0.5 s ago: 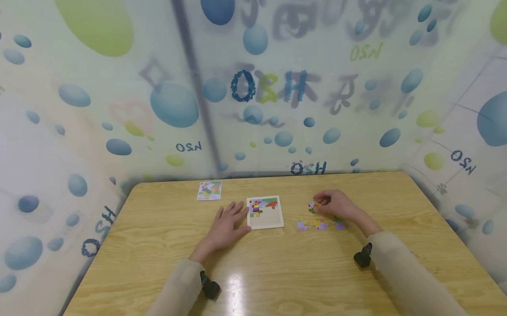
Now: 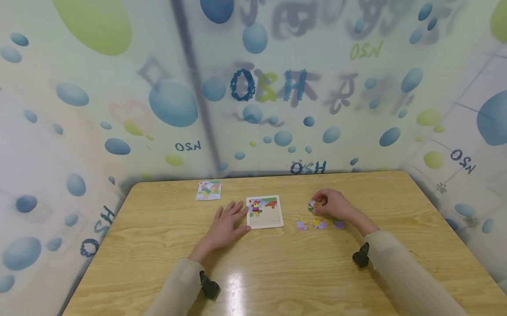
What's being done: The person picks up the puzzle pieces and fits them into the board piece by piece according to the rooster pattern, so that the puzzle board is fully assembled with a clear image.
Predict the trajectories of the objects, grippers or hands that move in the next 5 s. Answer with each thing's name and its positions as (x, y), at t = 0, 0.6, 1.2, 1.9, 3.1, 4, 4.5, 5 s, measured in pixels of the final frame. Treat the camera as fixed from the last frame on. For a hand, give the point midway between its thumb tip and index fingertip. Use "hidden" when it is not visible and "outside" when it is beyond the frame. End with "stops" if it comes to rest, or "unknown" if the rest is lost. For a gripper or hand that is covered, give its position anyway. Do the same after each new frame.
green rooster-body puzzle piece: (312, 206) (313, 205) (297, 206) (276, 208) (263, 210) stops
right hand: (309, 206) (310, 203) (294, 202) (273, 204) (259, 206) (259, 207) (259, 207) (272, 199)

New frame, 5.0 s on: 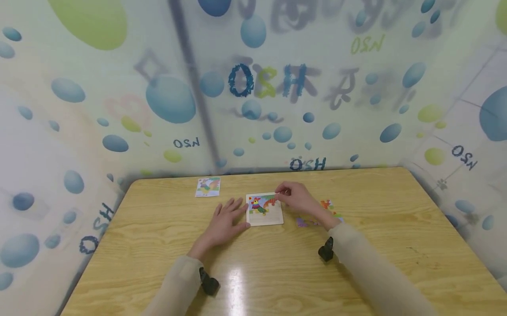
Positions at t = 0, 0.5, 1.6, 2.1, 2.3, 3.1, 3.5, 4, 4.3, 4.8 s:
orange rooster-tail puzzle piece: (326, 204) (326, 204) (326, 204) (326, 204) (326, 204) (320, 198) (296, 202) (274, 206) stops
right hand: (271, 196) (311, 195) (325, 200) (325, 202) (325, 204) (319, 199) (296, 201) (275, 205) stops

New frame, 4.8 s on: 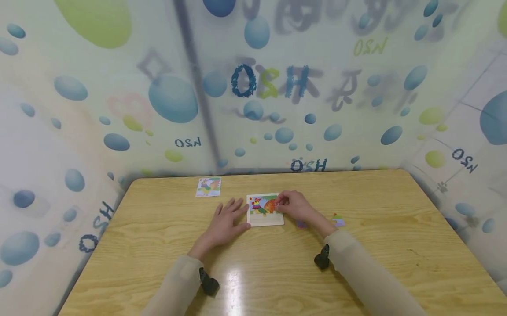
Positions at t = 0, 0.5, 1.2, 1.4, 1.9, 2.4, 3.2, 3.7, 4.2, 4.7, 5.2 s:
lilac and yellow corner puzzle piece: (301, 224) (301, 224) (301, 224) (301, 224) (301, 224) (301, 224) (301, 223) (301, 223) (301, 223) (289, 220) (269, 217)
right hand: (272, 206) (272, 207) (270, 207) (271, 206) (271, 206) (292, 206) (297, 221) (298, 222) (298, 221) (285, 215) (265, 210)

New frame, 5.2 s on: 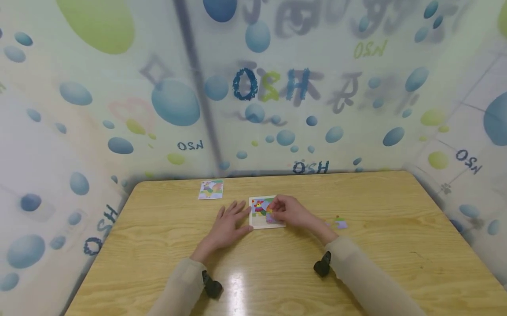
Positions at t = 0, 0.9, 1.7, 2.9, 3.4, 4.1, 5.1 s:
lilac and yellow corner puzzle piece: (271, 219) (258, 221) stops
yellow rooster-legs puzzle piece: (322, 225) (322, 225) (322, 225) (322, 225) (321, 224) (320, 224) (302, 219)
right hand: (267, 213) (252, 216) (252, 218) (303, 212) (318, 221) (319, 223) (301, 217)

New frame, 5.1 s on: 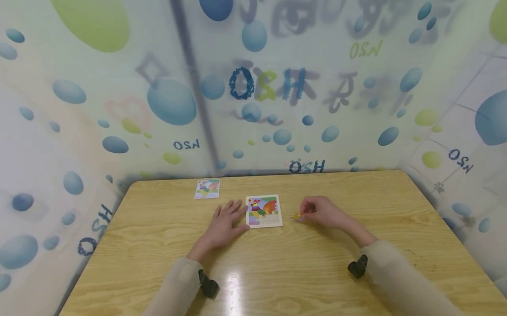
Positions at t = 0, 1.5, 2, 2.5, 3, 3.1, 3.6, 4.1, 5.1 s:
yellow rooster-legs puzzle piece: (298, 218) (263, 218) stops
right hand: (297, 216) (261, 217) (261, 219) (260, 220) (258, 219) (258, 219) (274, 210) (319, 212) (330, 219)

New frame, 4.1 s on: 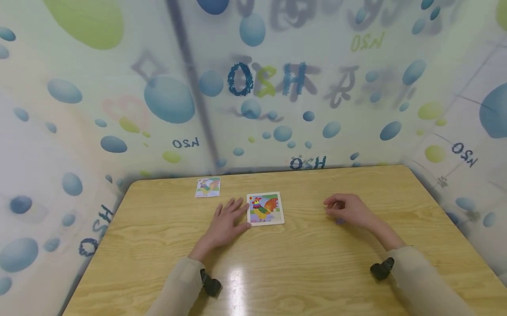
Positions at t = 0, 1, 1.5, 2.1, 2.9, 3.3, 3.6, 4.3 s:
lilac and green corner puzzle piece: (340, 221) (339, 219) (339, 220) (339, 222) (313, 214) (295, 216) (285, 217) (275, 217)
right hand: (321, 209) (332, 216) (332, 217) (333, 217) (310, 210) (292, 212) (282, 212) (271, 211)

